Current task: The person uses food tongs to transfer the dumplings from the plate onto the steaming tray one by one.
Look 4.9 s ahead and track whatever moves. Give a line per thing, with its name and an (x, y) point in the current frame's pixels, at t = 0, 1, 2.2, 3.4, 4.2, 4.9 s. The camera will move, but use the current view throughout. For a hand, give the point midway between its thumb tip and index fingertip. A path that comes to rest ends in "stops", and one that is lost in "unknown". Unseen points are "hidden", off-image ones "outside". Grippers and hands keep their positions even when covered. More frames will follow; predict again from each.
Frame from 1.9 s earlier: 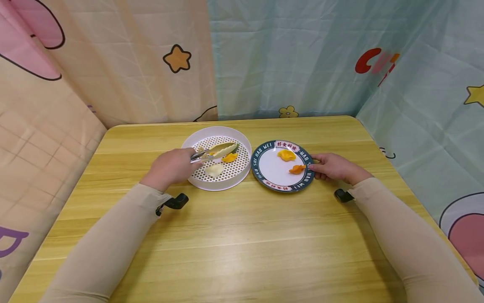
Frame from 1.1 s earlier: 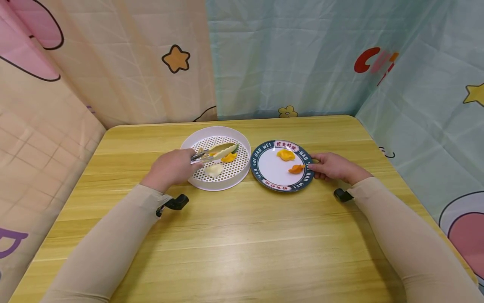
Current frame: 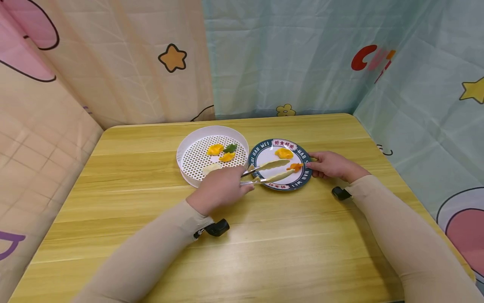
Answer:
cream-tipped metal food tongs: (266, 173) (273, 173) (272, 173) (181, 160) (177, 162) (177, 163)
orange dumpling: (295, 167) (294, 167) (299, 166) (209, 143) (202, 149) (203, 155)
left hand: (248, 180) (255, 186) (253, 184) (164, 179) (158, 182) (159, 182)

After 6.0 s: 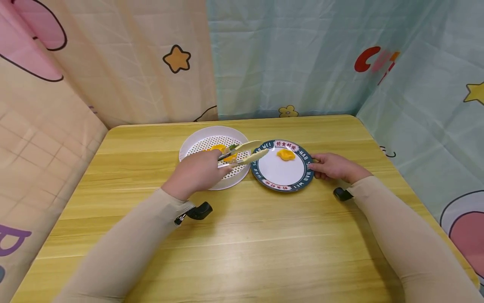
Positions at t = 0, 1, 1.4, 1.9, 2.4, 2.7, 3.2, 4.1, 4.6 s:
cream-tipped metal food tongs: (242, 155) (265, 156) (267, 157) (267, 158) (267, 158) (267, 159) (267, 157) (225, 152) (210, 161)
yellow dumpling: (286, 155) (286, 155) (288, 154) (287, 155) (290, 157) (290, 157) (291, 154) (255, 141) (240, 152)
left hand: (224, 167) (248, 164) (250, 167) (250, 168) (249, 166) (249, 167) (249, 165) (205, 167) (190, 176)

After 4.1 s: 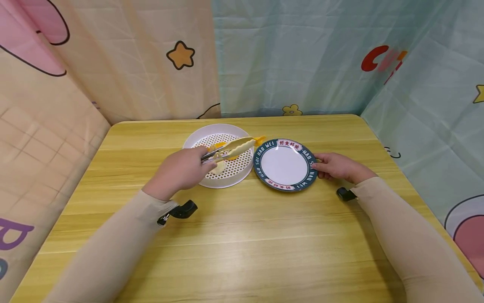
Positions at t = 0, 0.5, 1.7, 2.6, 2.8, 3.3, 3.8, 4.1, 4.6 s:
cream-tipped metal food tongs: (228, 151) (213, 159) (209, 169) (207, 167) (211, 164) (244, 167) (262, 164) (267, 159) (275, 161)
yellow dumpling: (259, 141) (244, 151) (238, 163) stops
left hand: (208, 166) (193, 174) (190, 180) (188, 180) (192, 179) (223, 186) (241, 184) (245, 177) (246, 174)

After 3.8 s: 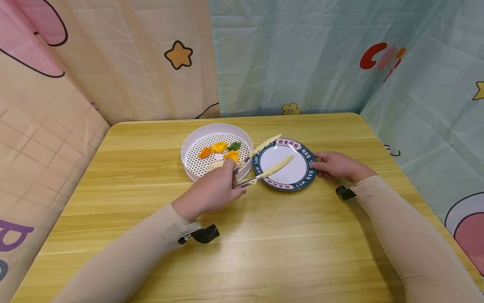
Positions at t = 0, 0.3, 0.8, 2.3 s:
cream-tipped metal food tongs: (260, 163) (266, 158) (273, 160) (275, 170)
left hand: (239, 184) (244, 177) (245, 174) (250, 177)

